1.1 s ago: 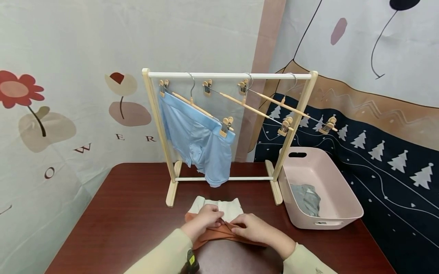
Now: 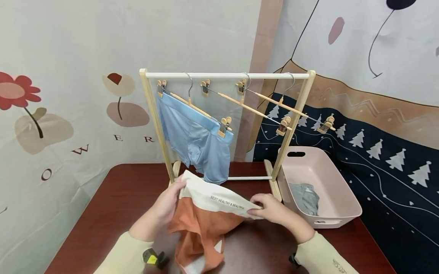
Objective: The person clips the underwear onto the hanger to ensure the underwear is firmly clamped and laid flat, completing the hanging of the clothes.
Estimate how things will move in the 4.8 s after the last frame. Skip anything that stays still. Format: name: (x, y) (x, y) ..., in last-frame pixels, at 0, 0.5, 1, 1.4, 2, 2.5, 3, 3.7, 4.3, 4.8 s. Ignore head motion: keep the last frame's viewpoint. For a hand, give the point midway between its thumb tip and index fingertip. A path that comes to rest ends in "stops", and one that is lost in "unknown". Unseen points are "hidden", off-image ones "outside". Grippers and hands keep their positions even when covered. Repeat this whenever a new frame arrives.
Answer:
orange underwear with white waistband: (206, 221) (225, 208) (226, 230) (226, 232) stops
left hand: (187, 179) (171, 188) (178, 201) (185, 195) (205, 224) (205, 222) (163, 167) (158, 145) stops
right hand: (242, 211) (272, 179) (259, 186) (250, 190) (242, 218) (243, 217) (245, 177) (247, 105) (237, 108) (239, 102)

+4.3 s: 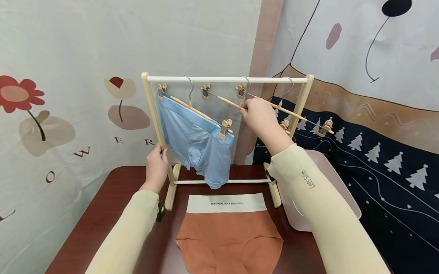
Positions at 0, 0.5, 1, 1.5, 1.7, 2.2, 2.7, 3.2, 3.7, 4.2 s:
wooden clip hanger: (243, 108) (244, 104) (250, 107) (254, 120) (255, 130) (257, 155) (248, 182) (234, 192) (227, 191) (228, 192)
right hand: (236, 111) (238, 105) (245, 110) (250, 122) (250, 132) (252, 159) (245, 183) (231, 192) (223, 191) (223, 193)

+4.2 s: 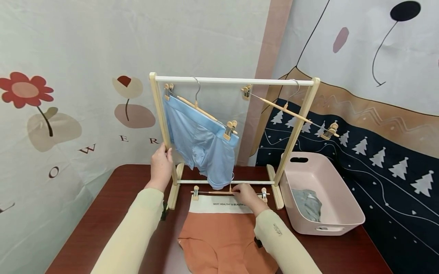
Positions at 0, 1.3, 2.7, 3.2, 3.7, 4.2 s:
orange underwear with white waistband: (230, 235) (230, 235) (230, 235) (229, 234) (238, 229) (240, 230)
left hand: (164, 148) (164, 148) (181, 190) (185, 205) stops
right hand: (226, 193) (225, 193) (225, 194) (223, 188) (195, 191) (189, 190)

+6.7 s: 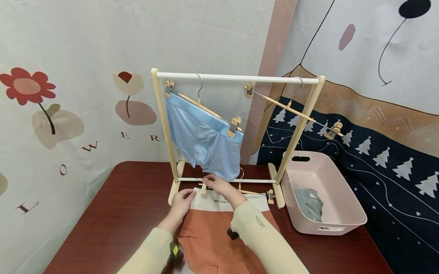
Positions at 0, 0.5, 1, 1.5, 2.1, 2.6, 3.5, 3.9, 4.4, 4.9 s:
orange underwear with white waistband: (226, 231) (228, 232) (227, 232) (226, 231) (226, 232) (231, 233) (233, 233) stops
left hand: (189, 191) (191, 195) (190, 193) (190, 191) (188, 191) (185, 193) (194, 196) (226, 202) (243, 194) (237, 199)
right hand: (196, 180) (197, 182) (196, 182) (195, 183) (191, 187) (207, 192) (259, 209) (262, 208) stops

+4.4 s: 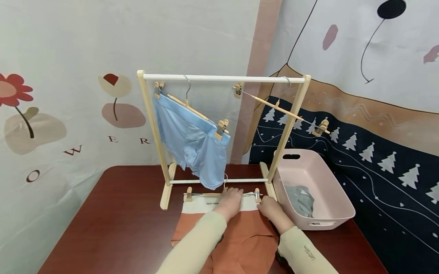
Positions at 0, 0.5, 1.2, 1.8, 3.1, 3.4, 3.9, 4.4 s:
left hand: (236, 194) (230, 200) (239, 186) (241, 186) (249, 180) (247, 174) stops
right hand: (255, 208) (255, 208) (250, 204) (251, 199) (248, 197) (249, 194) (251, 194) (253, 193)

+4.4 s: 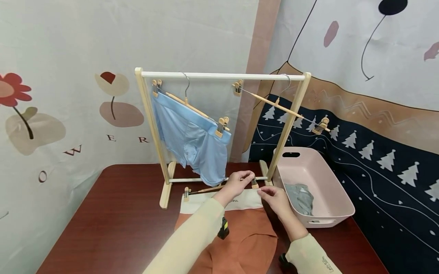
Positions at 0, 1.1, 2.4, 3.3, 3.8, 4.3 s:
left hand: (248, 175) (249, 178) (213, 202) (187, 198) unknown
right hand: (253, 191) (253, 187) (255, 193) (244, 195) (242, 193) (239, 191)

